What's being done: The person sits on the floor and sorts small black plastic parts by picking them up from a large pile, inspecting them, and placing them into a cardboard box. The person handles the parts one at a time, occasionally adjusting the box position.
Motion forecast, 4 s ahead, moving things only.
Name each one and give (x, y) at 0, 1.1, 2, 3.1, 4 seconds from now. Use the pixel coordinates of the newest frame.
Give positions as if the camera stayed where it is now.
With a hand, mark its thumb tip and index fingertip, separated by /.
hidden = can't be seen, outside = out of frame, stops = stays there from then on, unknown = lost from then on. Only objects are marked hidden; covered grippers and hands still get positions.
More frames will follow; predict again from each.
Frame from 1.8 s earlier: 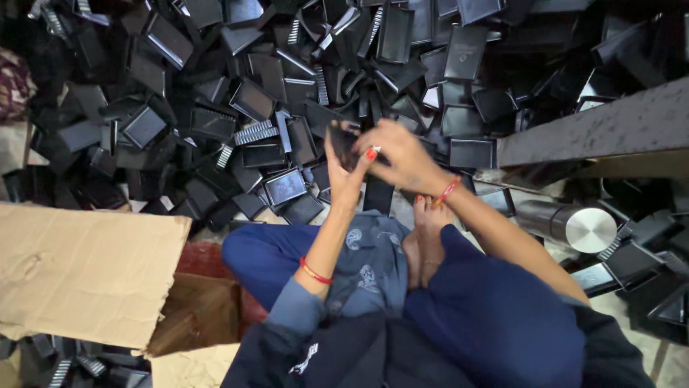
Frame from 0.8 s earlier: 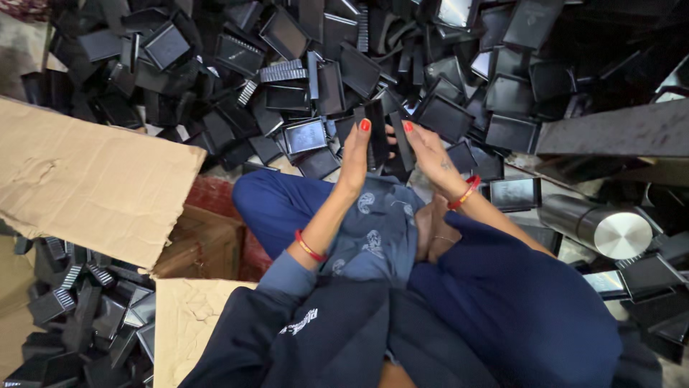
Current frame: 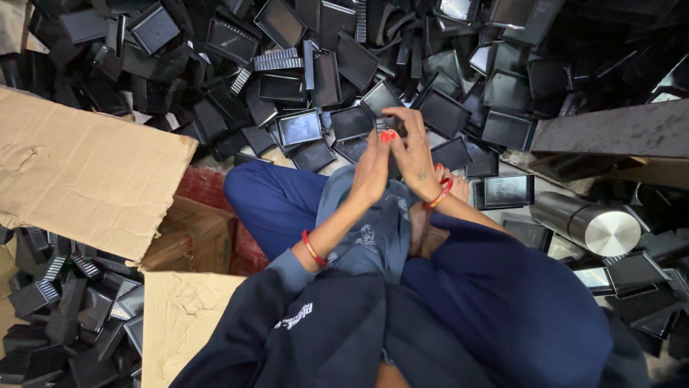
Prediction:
black plastic case half: (382, 129) (366, 182) (387, 170) (384, 210) (395, 232)
black plastic case half: (393, 131) (370, 182) (391, 173) (389, 213) (399, 235)
black ribbed plastic case: hidden (466, 81) (443, 95) (423, 146) (424, 161)
left hand: (384, 132)/(385, 120) (358, 146)/(378, 152) (396, 130)/(401, 111) (407, 166)/(405, 147) (426, 194)/(425, 174)
right hand: (390, 132)/(390, 112) (464, 87)/(473, 67) (449, 100)/(454, 50) (440, 127)/(440, 99) (442, 128)/(437, 123)

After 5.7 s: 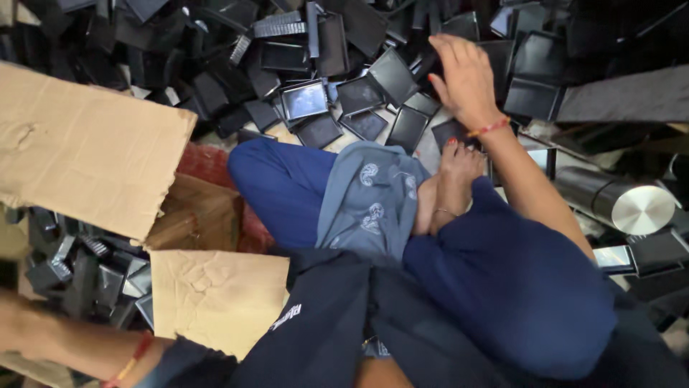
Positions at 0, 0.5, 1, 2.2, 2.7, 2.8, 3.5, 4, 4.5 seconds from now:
black plastic case half: hidden (406, 118) (336, 136) (404, 122) (417, 162) (408, 170) outside hidden hidden
black plastic case half: (393, 75) (393, 75) (401, 81) (413, 127) (424, 164) (414, 172) outside hidden hidden
black plastic case half: hidden hidden hidden hidden hidden hidden (467, 69) (423, 123) (439, 124)
right hand: (430, 81)/(430, 44) (416, 115)/(415, 84) (408, 143)/(391, 113) (413, 135)/(411, 104) (425, 133)/(431, 128) (416, 138)/(423, 139) (452, 82)/(464, 83) (424, 149)/(443, 107) (450, 123)/(450, 99)

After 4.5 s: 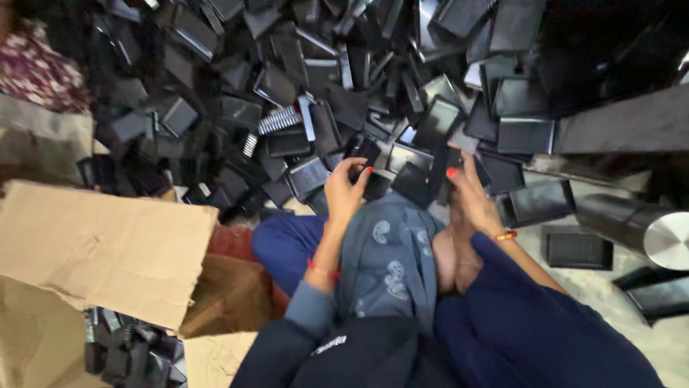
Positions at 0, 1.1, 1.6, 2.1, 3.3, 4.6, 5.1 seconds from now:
black plastic case half: (442, 172) (421, 190) (441, 203) (44, 299) hidden hidden hidden
black ribbed case half: (362, 157) (413, 190) (436, 205) (40, 297) hidden hidden hidden
black ribbed plastic case: hidden (525, 137) (525, 137) (510, 139) (401, 185) (363, 183) (141, 315)
left hand: (367, 171)/(361, 160) (407, 185)/(414, 171) (431, 222)/(428, 199) (72, 316)/(73, 279) (384, 186)/(382, 163) (374, 202)/(358, 176) (193, 301)/(151, 310)
right hand: (452, 171)/(449, 147) (419, 186)/(421, 158) (428, 191)/(454, 188) (486, 155)/(511, 137) (407, 202)/(419, 177) (397, 158)/(387, 142) (375, 202)/(339, 197)

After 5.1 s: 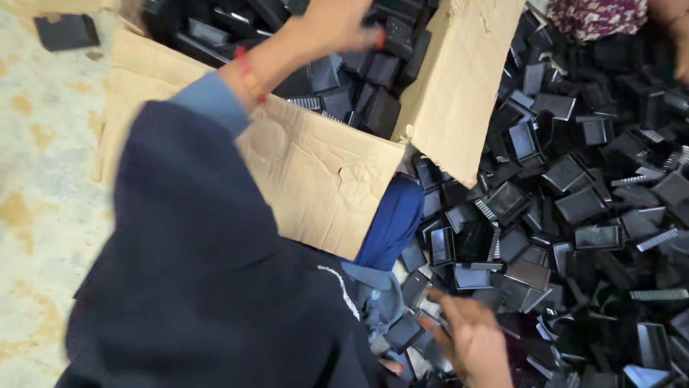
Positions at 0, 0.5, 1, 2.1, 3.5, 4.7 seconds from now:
black plastic case: hidden hidden hidden (389, 319) (390, 356) (416, 330)
left hand: (364, 74)/(372, 16) (359, 87)/(364, 50) (387, 208)/(416, 174) (379, 311)/(396, 293) (415, 346)/(424, 333) (420, 315)/(426, 310)
right hand: (429, 327)/(437, 293) (460, 340)/(463, 308) (441, 347)/(453, 310) (392, 327)/(399, 332) (411, 335)/(431, 341) (428, 346)/(442, 341)

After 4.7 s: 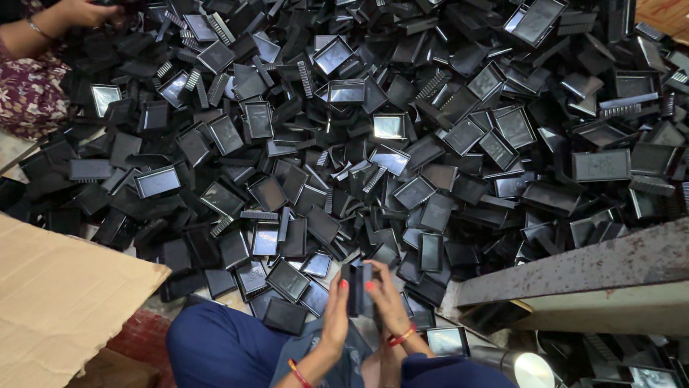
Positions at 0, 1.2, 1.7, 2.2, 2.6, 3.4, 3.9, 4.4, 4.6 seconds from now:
black plastic case half: hidden hidden hidden hidden hidden (426, 285) (420, 285) (368, 290) (371, 293)
black ribbed case half: hidden hidden hidden hidden hidden hidden (393, 258) (357, 286) (362, 290)
left hand: (343, 284)/(345, 271) (181, 306)/(173, 285) (263, 294)/(258, 271) (356, 315)/(360, 291) (343, 327)/(349, 303) (399, 248)/(413, 237) (387, 252)/(388, 247) (351, 279)/(362, 275) (355, 284)/(364, 274)
right hand: (366, 284)/(366, 263) (364, 278)/(370, 271) (408, 248)/(413, 230) (402, 267)/(408, 251) (388, 259)/(404, 252) (416, 297)/(429, 278) (424, 279)/(426, 259) (371, 284)/(376, 261) (374, 287)/(378, 263)

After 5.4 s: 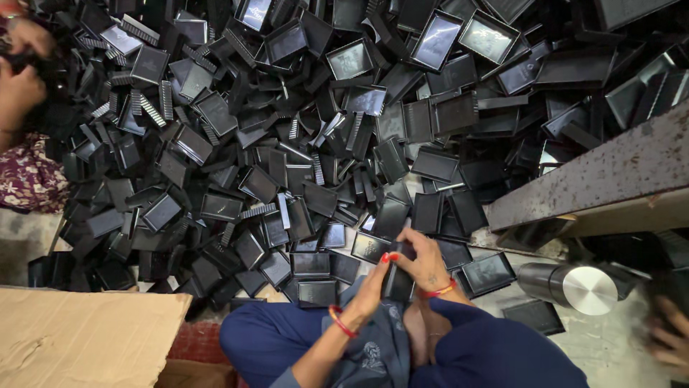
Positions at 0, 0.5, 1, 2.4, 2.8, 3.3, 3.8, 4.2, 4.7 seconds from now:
black plastic case half: (401, 275) (398, 280) (358, 273) (327, 287) (343, 298) (360, 307) (377, 324) (363, 324) (349, 276)
black ribbed case half: (394, 275) (394, 280) (355, 273) (324, 287) (339, 298) (357, 307) (374, 325) (360, 324) (346, 277)
black ribbed plastic case: hidden hidden hidden (366, 238) (378, 247) (370, 255) (386, 259) (383, 265) (356, 269)
left hand: (383, 258)/(399, 255) (393, 294)/(388, 271) (342, 270)/(354, 259) (311, 250)/(315, 235) (338, 248)/(349, 250) (368, 259)/(372, 254) (395, 281)/(388, 290) (375, 272)/(372, 284) (321, 244)/(323, 233)
right hand: (389, 254)/(400, 240) (384, 255)/(400, 251) (421, 181)/(430, 160) (355, 239)/(339, 209) (369, 249)/(351, 219) (367, 242)/(359, 222) (384, 229)/(390, 234) (380, 246)/(388, 243) (361, 296)/(359, 258)

